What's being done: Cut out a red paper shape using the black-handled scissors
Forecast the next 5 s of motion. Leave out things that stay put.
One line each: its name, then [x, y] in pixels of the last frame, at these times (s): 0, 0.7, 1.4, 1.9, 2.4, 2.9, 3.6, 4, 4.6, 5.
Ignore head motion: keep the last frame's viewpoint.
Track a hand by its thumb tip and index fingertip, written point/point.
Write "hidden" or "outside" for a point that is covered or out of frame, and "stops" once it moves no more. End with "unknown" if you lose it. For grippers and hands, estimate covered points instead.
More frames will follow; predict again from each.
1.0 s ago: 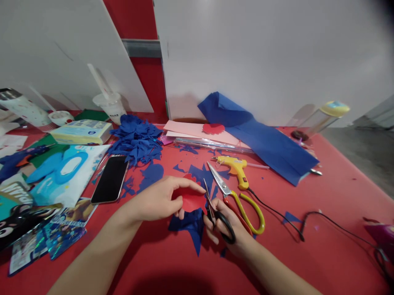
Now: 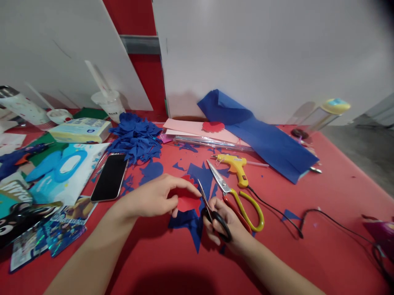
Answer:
black-handled scissors: [210, 213] [208, 213] [210, 212] [209, 212] [216, 210] [218, 211] [226, 200] [227, 197] [208, 197] [193, 214]
red paper shape with blue backing: [187, 197] [185, 200] [186, 203] [186, 203] [194, 217] [200, 223] [205, 209] [207, 205] [181, 177] [179, 179]
left hand: [169, 201]/[199, 198] [166, 202]/[196, 202] [168, 206]/[197, 207] [169, 205]/[198, 205] [176, 217]/[206, 226] [182, 224]/[203, 243] [189, 217]/[204, 215] [197, 208]/[212, 211] [174, 186]/[188, 184] [168, 186]/[187, 183]
right hand: [214, 222]/[214, 213] [213, 223]/[214, 213] [216, 223]/[212, 213] [215, 220]/[213, 213] [213, 216]/[216, 206] [206, 217]/[221, 207] [216, 201]/[231, 200] [215, 198]/[231, 197] [200, 199]/[212, 197] [196, 223]/[196, 217]

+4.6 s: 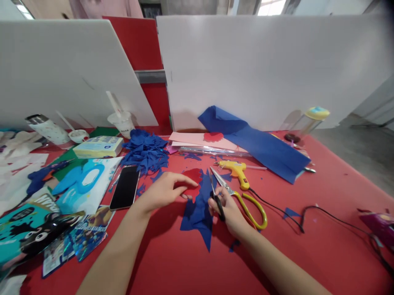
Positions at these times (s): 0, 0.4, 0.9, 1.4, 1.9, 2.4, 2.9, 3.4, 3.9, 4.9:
black-handled scissors: [215, 197] [205, 211] [206, 210] [206, 210] [207, 209] [217, 188] [215, 187] [217, 188] [212, 202] [211, 205]
red paper shape with blue backing: [191, 181] [190, 183] [192, 185] [193, 184] [195, 180] [202, 184] [198, 192] [194, 191] [187, 183] [191, 189]
left hand: [187, 188]/[198, 187] [181, 188]/[197, 185] [182, 190]/[200, 183] [184, 189]/[201, 182] [187, 187]/[200, 178] [195, 192]/[209, 183] [197, 189]/[199, 169] [195, 186]/[184, 193] [188, 180]/[185, 186] [190, 184]/[183, 186]
right hand: [209, 198]/[219, 197] [208, 217]/[207, 214] [208, 217]/[208, 216] [209, 216]/[208, 215] [207, 214]/[209, 212] [205, 190]/[217, 189] [203, 197]/[217, 188] [207, 194]/[220, 190] [220, 208]/[213, 204] [220, 212]/[212, 208]

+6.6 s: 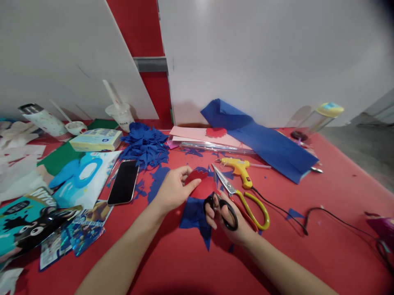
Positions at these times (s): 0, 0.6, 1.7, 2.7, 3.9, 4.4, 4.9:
black-handled scissors: [217, 202] [217, 200] [212, 206] [210, 206] [207, 211] [207, 212] [206, 214]
red paper shape with blue backing: [201, 184] [201, 182] [192, 186] [190, 187] [184, 193] [183, 194] [180, 196]
left hand: [201, 179]/[192, 182] [199, 179]/[192, 180] [195, 183]/[193, 175] [191, 183]/[192, 173] [186, 188]/[191, 177] [185, 190]/[191, 177] [183, 193]/[191, 180]
right hand: [225, 208]/[216, 208] [221, 208]/[216, 204] [218, 212]/[213, 209] [215, 215]/[214, 210] [214, 221]/[210, 216] [215, 222]/[211, 214] [212, 222]/[211, 215]

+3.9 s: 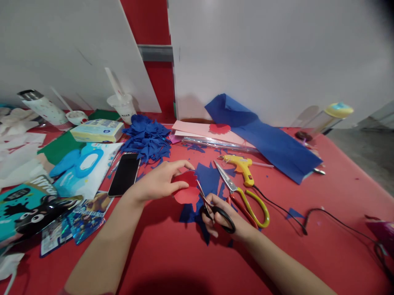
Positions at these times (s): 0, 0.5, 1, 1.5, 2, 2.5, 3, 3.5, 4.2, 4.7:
black-handled scissors: [209, 206] [209, 207] [208, 210] [207, 211] [206, 213] [206, 213] [216, 193] [224, 191] [223, 190] [213, 200]
red paper shape with blue backing: [186, 188] [185, 188] [182, 191] [181, 192] [181, 195] [181, 195] [188, 177] [210, 201] [202, 195] [189, 174]
left hand: [189, 183]/[194, 172] [187, 185]/[193, 172] [186, 187]/[194, 175] [185, 189]/[195, 177] [185, 191]/[197, 181] [186, 190]/[196, 179] [189, 175]/[193, 161] [210, 195]/[216, 179] [205, 186]/[200, 190] [190, 166]/[186, 170]
right hand: [216, 216]/[212, 211] [218, 217]/[212, 210] [214, 217]/[212, 211] [213, 221]/[212, 210] [213, 222]/[210, 213] [213, 224]/[210, 212] [216, 197]/[220, 196] [213, 198]/[227, 193] [212, 194]/[226, 193] [216, 207]/[214, 202]

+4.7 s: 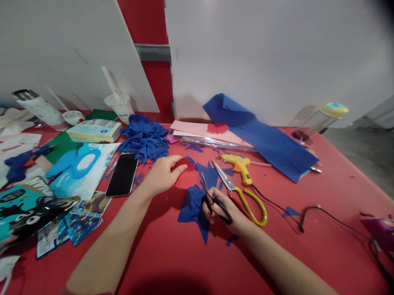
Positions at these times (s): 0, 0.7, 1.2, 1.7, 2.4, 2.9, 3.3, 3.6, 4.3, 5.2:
red paper shape with blue backing: [187, 174] [190, 183] [188, 177] [187, 179] [189, 184] [195, 182] [196, 185] [195, 187] [195, 186] [201, 184]
left hand: [187, 166]/[184, 170] [192, 174]/[187, 179] [188, 168]/[180, 175] [188, 170]/[182, 177] [191, 174]/[187, 179] [196, 173]/[192, 179] [197, 174]/[186, 182] [195, 176]/[189, 182] [195, 177]/[193, 177] [200, 174]/[194, 175]
right hand: [214, 206]/[212, 202] [213, 207]/[213, 203] [218, 199]/[217, 197] [213, 206]/[213, 202] [214, 207]/[213, 202] [224, 206]/[214, 204] [224, 204]/[215, 204] [223, 205]/[214, 205] [223, 206]/[214, 206] [222, 202]/[216, 202]

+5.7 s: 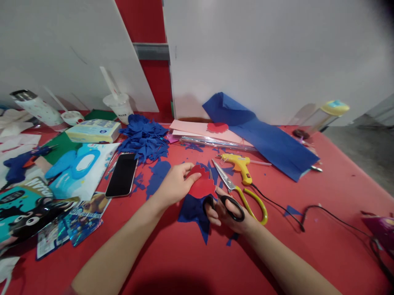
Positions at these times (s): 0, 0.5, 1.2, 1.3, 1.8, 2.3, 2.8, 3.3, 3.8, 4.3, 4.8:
black-handled scissors: [219, 199] [218, 199] [222, 200] stops
red paper shape with blue backing: [201, 183] [202, 185] [206, 185] stops
left hand: [203, 174]/[201, 177] [203, 176]/[200, 180] [207, 176]/[208, 178] [207, 176]/[208, 177] [213, 175]/[211, 175] stops

